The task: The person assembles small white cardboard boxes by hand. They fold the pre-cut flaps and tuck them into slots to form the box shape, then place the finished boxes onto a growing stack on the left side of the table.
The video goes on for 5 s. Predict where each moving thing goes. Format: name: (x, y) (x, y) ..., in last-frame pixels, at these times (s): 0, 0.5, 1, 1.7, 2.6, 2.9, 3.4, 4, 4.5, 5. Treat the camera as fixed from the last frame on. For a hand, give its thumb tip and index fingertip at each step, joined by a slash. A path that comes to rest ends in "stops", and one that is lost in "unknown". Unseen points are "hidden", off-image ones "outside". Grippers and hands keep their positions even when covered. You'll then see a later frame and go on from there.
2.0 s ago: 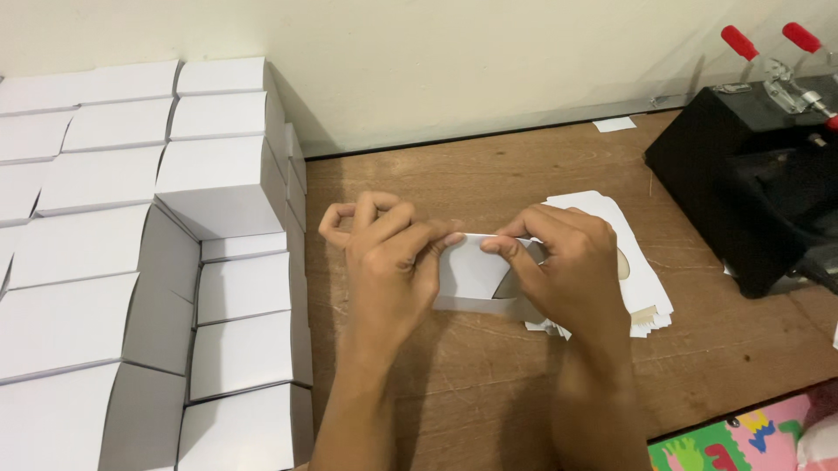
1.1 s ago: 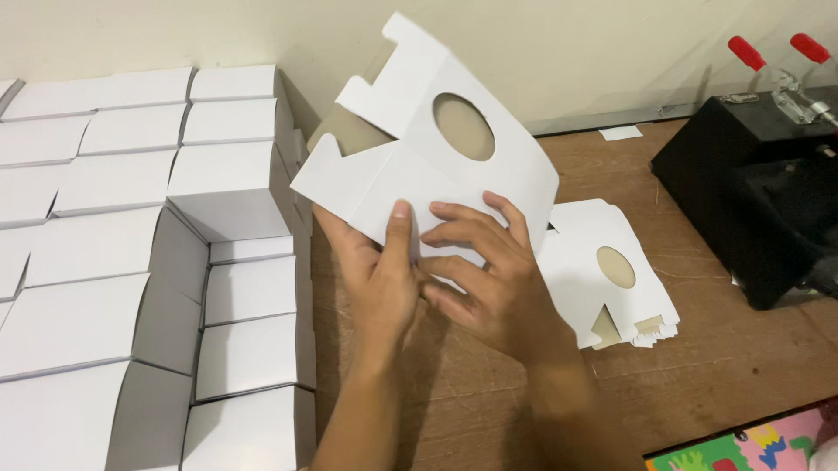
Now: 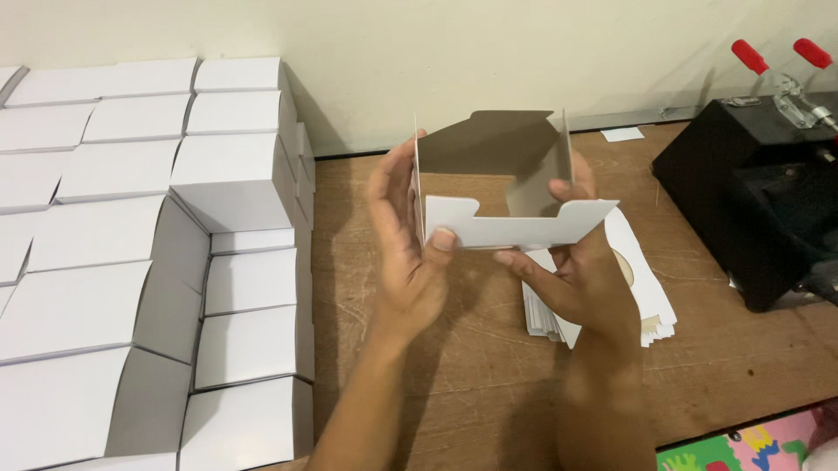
white cardboard box with oval window: (495, 190) (498, 186) (490, 200) (472, 173) (485, 170) (484, 191) (483, 196) (455, 188) (470, 175) (492, 164)
left hand: (443, 232)/(405, 148) (446, 225)/(404, 154) (457, 217)/(427, 156) (419, 228)/(395, 155) (436, 210)/(411, 162) (444, 213)/(431, 165) (479, 229)/(428, 153) (468, 228)/(432, 156) (473, 216)/(424, 150) (492, 222)/(434, 173)
right hand: (506, 257)/(547, 187) (592, 248)/(589, 161) (554, 208)/(563, 183) (498, 225)/(496, 192) (515, 227)/(521, 181) (525, 280)/(532, 182) (566, 233)/(525, 220) (514, 224)/(542, 193) (498, 195)/(641, 121) (517, 188)/(520, 178)

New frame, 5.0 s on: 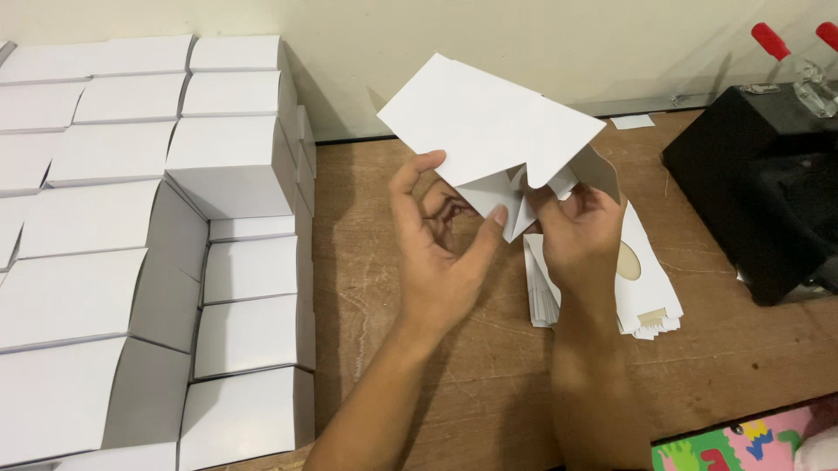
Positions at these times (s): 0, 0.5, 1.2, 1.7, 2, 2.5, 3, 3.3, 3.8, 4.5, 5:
white cardboard box with oval window: (504, 150) (539, 182) (538, 233) (513, 229) (519, 220) (539, 200) (519, 210) (498, 222) (481, 217) (483, 208) (505, 165)
left hand: (503, 212)/(443, 158) (518, 230)/(470, 184) (514, 239)/(474, 208) (475, 222)/(474, 174) (488, 210)/(481, 166) (499, 239)/(492, 161) (471, 216)/(467, 164) (469, 224)/(484, 183) (463, 224)/(479, 181) (475, 250)/(488, 186) (502, 219)/(507, 173)
right hand: (528, 176)/(532, 165) (594, 165)/(586, 196) (588, 214)/(558, 195) (553, 214)/(523, 200) (570, 204)/(537, 187) (608, 170)/(643, 235) (695, 233)/(577, 240) (533, 269)/(548, 177) (504, 251)/(504, 204) (551, 219)/(538, 159) (505, 216)/(525, 185)

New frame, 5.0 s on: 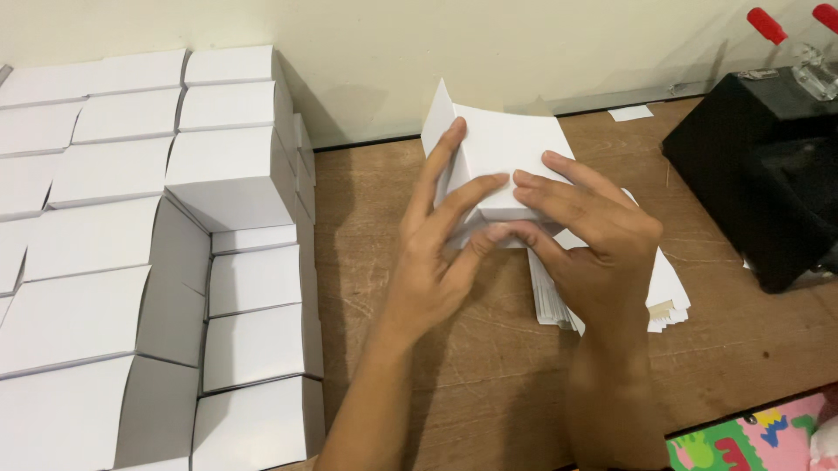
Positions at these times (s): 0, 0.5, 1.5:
white cardboard box with oval window: (501, 167) (504, 178) (530, 175)
left hand: (500, 223)/(504, 176) (480, 215)/(490, 216) (449, 262)/(466, 262)
right hand: (504, 219)/(522, 187) (522, 215)/(507, 208) (641, 269)/(635, 114)

